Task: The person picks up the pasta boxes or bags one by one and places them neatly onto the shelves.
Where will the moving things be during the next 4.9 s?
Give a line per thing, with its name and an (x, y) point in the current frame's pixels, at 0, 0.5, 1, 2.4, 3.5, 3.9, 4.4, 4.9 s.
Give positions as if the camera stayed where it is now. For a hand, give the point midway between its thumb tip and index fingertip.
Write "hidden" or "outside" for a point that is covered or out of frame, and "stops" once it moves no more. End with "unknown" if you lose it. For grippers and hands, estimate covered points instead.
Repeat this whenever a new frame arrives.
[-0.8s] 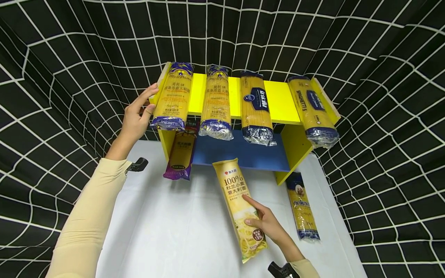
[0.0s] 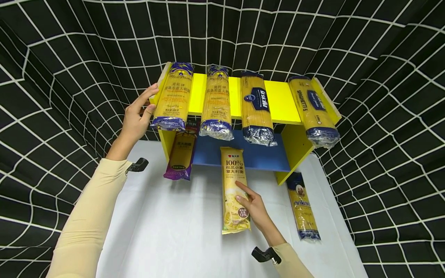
pale yellow spaghetti bag labeled 100%: (235, 189) (232, 183) (232, 180) (231, 167) (232, 166) (232, 164) (232, 160) (231, 157)
right hand: (240, 190) (239, 186) (241, 199) (245, 183) (229, 208) (229, 204) (230, 199) (229, 195)

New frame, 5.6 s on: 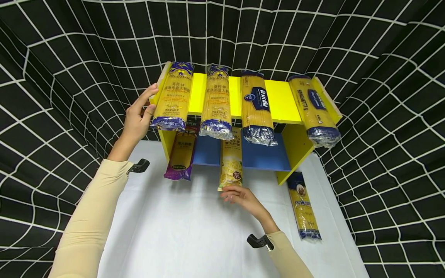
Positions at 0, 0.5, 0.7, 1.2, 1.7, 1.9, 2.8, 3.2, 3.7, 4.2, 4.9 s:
navy and yellow Ankara spaghetti bag: (302, 205) (302, 205) (302, 205) (302, 205) (302, 205) (302, 205) (302, 205) (300, 203) (300, 203) (303, 209) (312, 222)
right hand: (229, 193) (238, 198) (252, 195) (297, 189) (314, 199) (311, 203) (308, 202) (303, 200) (303, 200) (306, 205) (316, 217)

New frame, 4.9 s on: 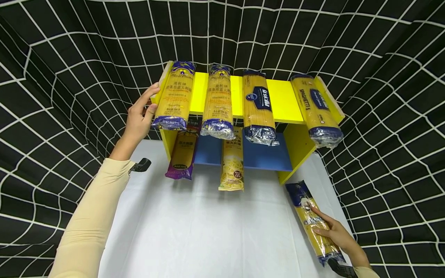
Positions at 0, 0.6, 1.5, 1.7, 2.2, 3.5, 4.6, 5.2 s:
navy and yellow Ankara spaghetti bag: (314, 222) (299, 221) (289, 198) (288, 192) (288, 186) (286, 172) stops
right hand: (317, 218) (302, 217) (295, 196) (294, 189) (294, 183) (294, 171) (320, 178) (296, 214)

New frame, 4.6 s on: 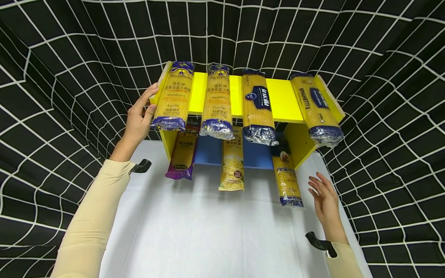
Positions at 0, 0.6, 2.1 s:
navy and yellow Ankara spaghetti bag: (286, 171) (286, 171) (283, 163)
right hand: (321, 177) (297, 213) (294, 196)

